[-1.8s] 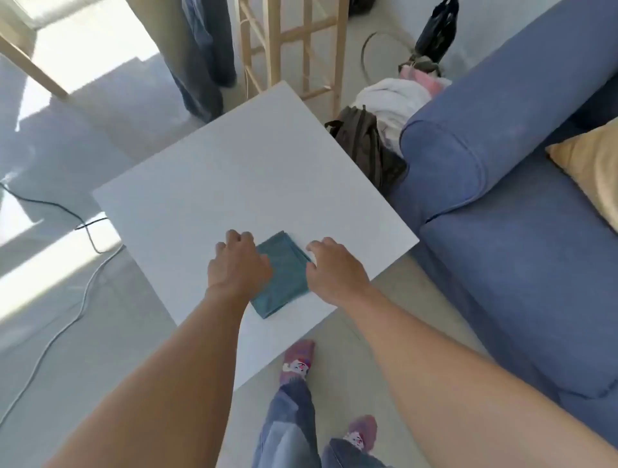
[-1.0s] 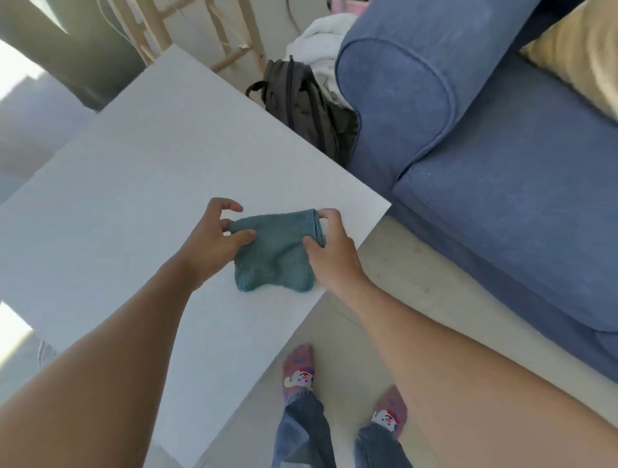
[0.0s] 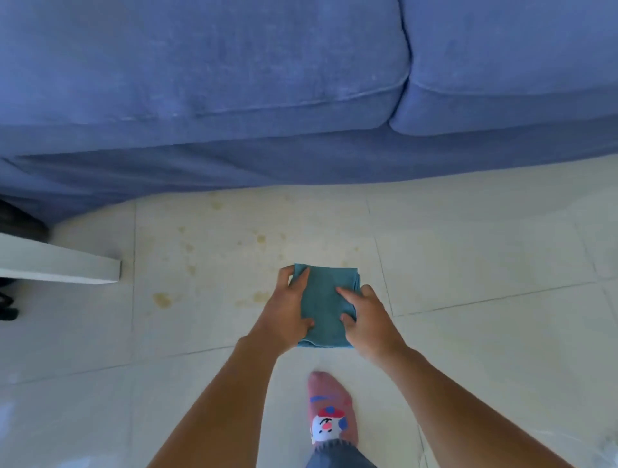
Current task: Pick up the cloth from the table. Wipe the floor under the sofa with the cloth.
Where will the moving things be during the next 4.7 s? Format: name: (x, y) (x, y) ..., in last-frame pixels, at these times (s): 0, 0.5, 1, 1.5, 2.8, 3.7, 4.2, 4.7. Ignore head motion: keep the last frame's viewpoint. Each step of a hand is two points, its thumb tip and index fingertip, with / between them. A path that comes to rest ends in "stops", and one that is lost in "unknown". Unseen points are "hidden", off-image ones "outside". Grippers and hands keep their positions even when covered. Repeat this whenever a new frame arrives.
teal cloth: (326, 305) (321, 302) (335, 301) (338, 298) (332, 270) (329, 218) (283, 215) (340, 285)
left hand: (311, 321)/(306, 267) (314, 316)/(307, 277) (296, 351)/(280, 304) (293, 351)/(277, 296) (290, 305)/(268, 252) stops
right hand: (344, 313)/(338, 287) (338, 310)/(339, 293) (319, 314)/(323, 282) (310, 310)/(319, 280) (309, 285)/(309, 258) (312, 232)/(306, 208) (270, 232)/(255, 211) (322, 302)/(314, 275)

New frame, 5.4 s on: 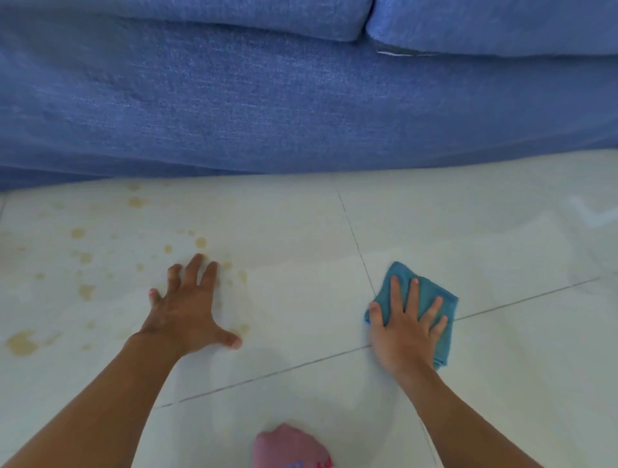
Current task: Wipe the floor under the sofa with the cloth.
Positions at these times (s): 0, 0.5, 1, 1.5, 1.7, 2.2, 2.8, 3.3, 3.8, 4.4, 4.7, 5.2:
teal cloth: (413, 313) (352, 313) (298, 308) (205, 292) (190, 290) (72, 290) outside outside (100, 304) (140, 324) (115, 349) (74, 347)
left hand: (244, 343)/(212, 259) (240, 339)/(199, 261) (110, 414)/(28, 362) (51, 420)/outside (35, 403)/outside (20, 394)/outside (18, 393)/outside (16, 396)/outside (17, 399)/outside (2, 403)/outside outside outside
right hand: (377, 305)/(401, 277) (313, 328)/(318, 285) (282, 330)/(267, 291) (177, 323)/(169, 275) (164, 321)/(154, 273) (55, 333)/(10, 297) outside outside (91, 345)/(37, 325) (149, 362)/(98, 352) (123, 397)/(66, 384) (64, 404)/(15, 376)

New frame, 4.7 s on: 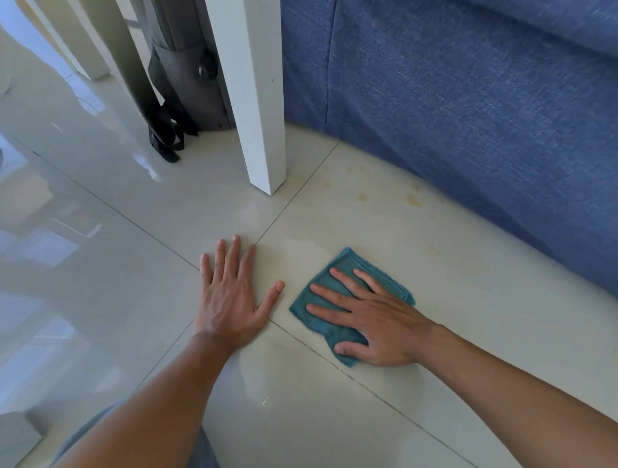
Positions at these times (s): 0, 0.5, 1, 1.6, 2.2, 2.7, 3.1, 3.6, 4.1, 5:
teal cloth: (351, 305) (328, 280) (377, 290) (320, 372) (409, 371) (446, 347) (463, 353) (478, 271) (385, 171) (435, 220)
left hand: (279, 280)/(251, 243) (277, 278)/(251, 243) (277, 280)/(251, 245) (278, 280)/(251, 246) (283, 285)/(252, 246) (283, 285)/(251, 247) (303, 292)/(276, 247) (326, 276)/(301, 230) (324, 276)/(300, 231) (323, 271)/(299, 231)
right hand: (333, 344)/(310, 300) (301, 313)/(289, 269) (349, 315)/(338, 272) (310, 417)/(278, 384) (384, 406)/(366, 358) (407, 359)/(404, 312) (417, 356)/(435, 309) (448, 281)/(456, 235) (375, 186)/(359, 152) (405, 215)/(405, 193)

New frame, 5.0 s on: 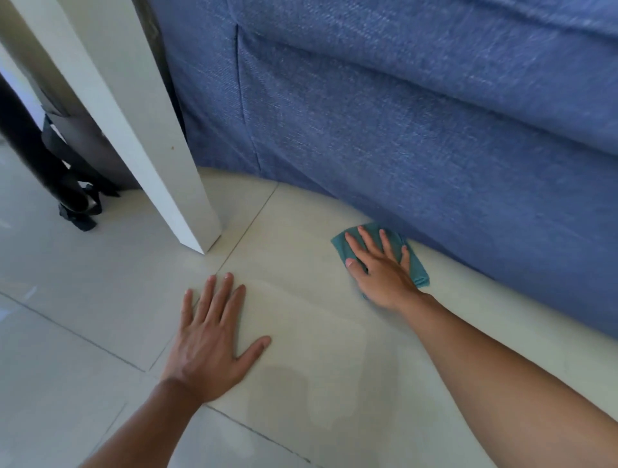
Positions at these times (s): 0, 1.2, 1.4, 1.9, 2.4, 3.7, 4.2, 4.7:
teal cloth: (380, 259) (432, 351) (396, 295) (276, 209) (257, 214) (374, 381) (397, 365) (342, 320)
left hand: (267, 336)/(240, 289) (267, 337)/(243, 292) (270, 336)/(244, 290) (270, 334)/(243, 290) (263, 332)/(239, 286) (275, 369)/(259, 328) (266, 368)/(258, 332) (266, 365)/(258, 331)
right hand: (351, 257)/(348, 232) (399, 351)/(399, 310) (365, 305)/(360, 271) (253, 224)/(236, 203) (235, 229)/(215, 212) (335, 414)/(323, 370) (368, 371)/(378, 326) (316, 336)/(315, 294)

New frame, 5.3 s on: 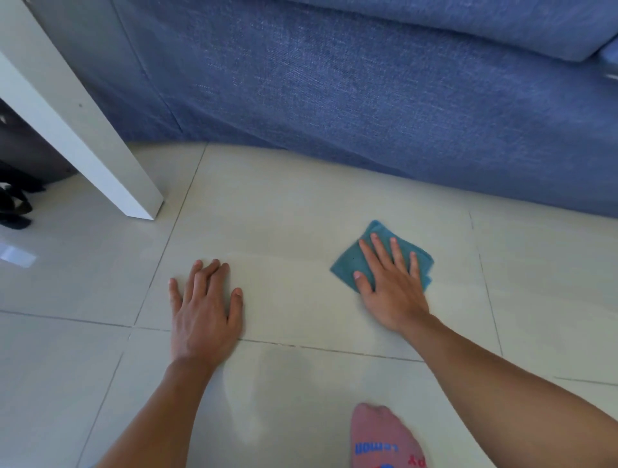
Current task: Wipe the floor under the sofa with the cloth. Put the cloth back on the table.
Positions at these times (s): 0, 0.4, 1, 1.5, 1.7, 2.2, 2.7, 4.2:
teal cloth: (382, 263) (341, 295) (300, 304) (226, 283) (220, 264) (242, 294) (355, 291) (351, 278)
left hand: (234, 289)/(222, 268) (228, 288)/(224, 268) (154, 298)/(143, 274) (157, 294)/(149, 275) (156, 295)/(150, 275) (161, 293)/(150, 275) (234, 292)/(225, 273) (332, 244)/(322, 236)
right hand: (359, 271)/(365, 240) (320, 318)/(311, 280) (282, 334)/(263, 298) (203, 311)/(184, 277) (196, 287)/(182, 253) (220, 324)/(202, 287) (331, 306)/(337, 267) (371, 276)/(377, 236)

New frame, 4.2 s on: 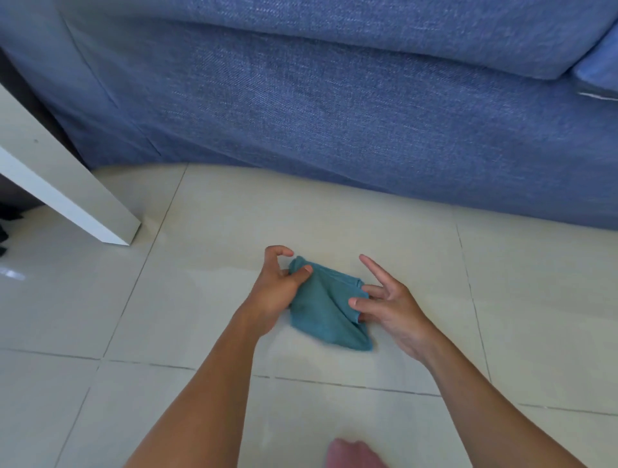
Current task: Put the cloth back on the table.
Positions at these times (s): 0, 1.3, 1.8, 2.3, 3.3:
teal cloth: (328, 304) (288, 301) (219, 155) hidden hidden
left hand: (308, 268)/(299, 259) (279, 311)/(280, 268) (201, 167)/(187, 116) unknown
right hand: (348, 302)/(355, 258) (307, 307)/(299, 287) (242, 154)/(220, 136) unknown

